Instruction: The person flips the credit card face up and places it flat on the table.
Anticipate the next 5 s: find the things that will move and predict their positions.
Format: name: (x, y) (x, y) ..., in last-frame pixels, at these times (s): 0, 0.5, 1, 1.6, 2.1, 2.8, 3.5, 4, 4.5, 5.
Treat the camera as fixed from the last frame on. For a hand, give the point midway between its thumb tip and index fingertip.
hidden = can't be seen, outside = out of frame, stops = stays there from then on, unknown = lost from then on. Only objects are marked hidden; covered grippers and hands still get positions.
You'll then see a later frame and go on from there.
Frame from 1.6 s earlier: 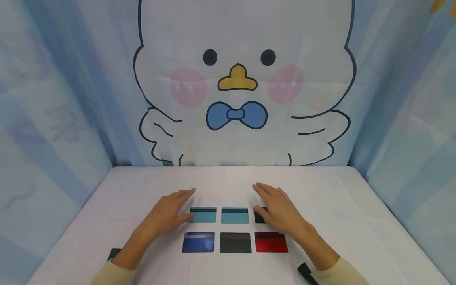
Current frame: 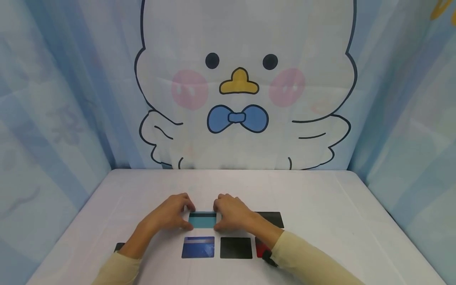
light teal VIP card: (202, 220) (202, 220) (203, 220) (200, 218) (200, 213) (200, 211) (204, 211) stops
left hand: (196, 218) (196, 219) (196, 219) (193, 218) (191, 212) (192, 210) (196, 210) (199, 211) stops
right hand: (215, 218) (213, 220) (213, 220) (211, 217) (212, 213) (212, 211) (209, 211) (205, 211) stops

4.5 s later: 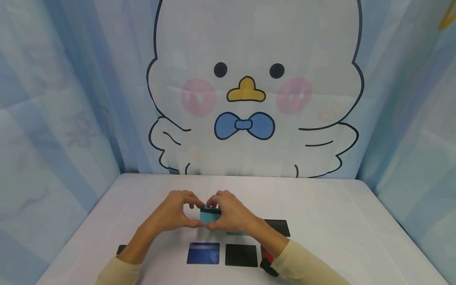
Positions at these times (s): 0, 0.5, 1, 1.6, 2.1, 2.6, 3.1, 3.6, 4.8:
left hand: (207, 215) (206, 213) (204, 211) (204, 212) (206, 215) (207, 217) (205, 217) (203, 217) (200, 221)
right hand: (208, 216) (208, 215) (211, 211) (211, 208) (211, 206) (211, 206) (212, 207) (214, 209) (215, 222)

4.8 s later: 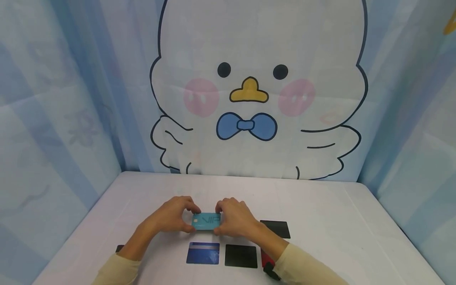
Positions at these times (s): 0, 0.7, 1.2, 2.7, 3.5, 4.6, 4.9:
left hand: (201, 221) (201, 224) (202, 225) (202, 225) (199, 236) (196, 253) (195, 253)
right hand: (216, 222) (218, 225) (219, 226) (218, 226) (216, 237) (213, 255) (213, 256)

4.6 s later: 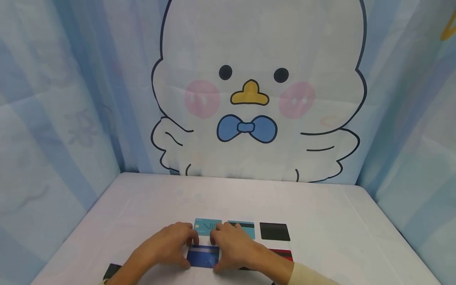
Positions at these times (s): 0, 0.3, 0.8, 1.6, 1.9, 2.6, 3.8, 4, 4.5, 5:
dark blue VIP card: (202, 256) (202, 256) (203, 257) (203, 256) (203, 251) (204, 248) (208, 246) stops
left hand: (196, 254) (195, 255) (195, 255) (196, 255) (194, 252) (195, 248) (201, 245) stops
right hand: (213, 257) (213, 258) (212, 257) (213, 257) (214, 253) (214, 250) (206, 246) stops

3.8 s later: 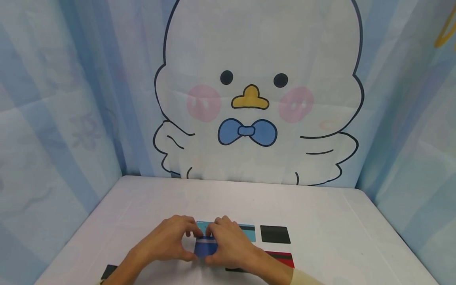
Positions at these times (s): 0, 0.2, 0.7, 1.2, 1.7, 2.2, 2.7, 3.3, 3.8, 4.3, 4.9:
dark blue VIP card: (209, 248) (209, 247) (210, 248) (210, 247) (209, 242) (207, 236) (206, 237) (201, 238) (202, 237) (202, 240) (203, 243)
right hand: (207, 248) (207, 248) (207, 248) (207, 247) (207, 242) (205, 230) (206, 230) (208, 232) (210, 233) (211, 237) (212, 242)

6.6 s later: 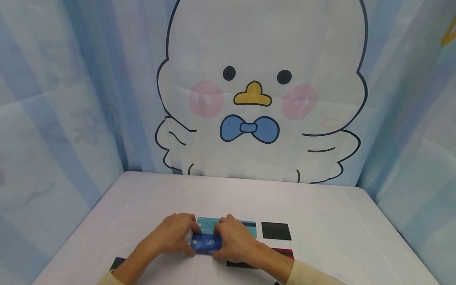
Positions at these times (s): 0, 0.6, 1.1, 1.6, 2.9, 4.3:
left hand: (200, 243) (200, 245) (200, 245) (200, 244) (232, 223) (237, 228)
right hand: (214, 245) (213, 246) (213, 247) (216, 244) (250, 228) (254, 230)

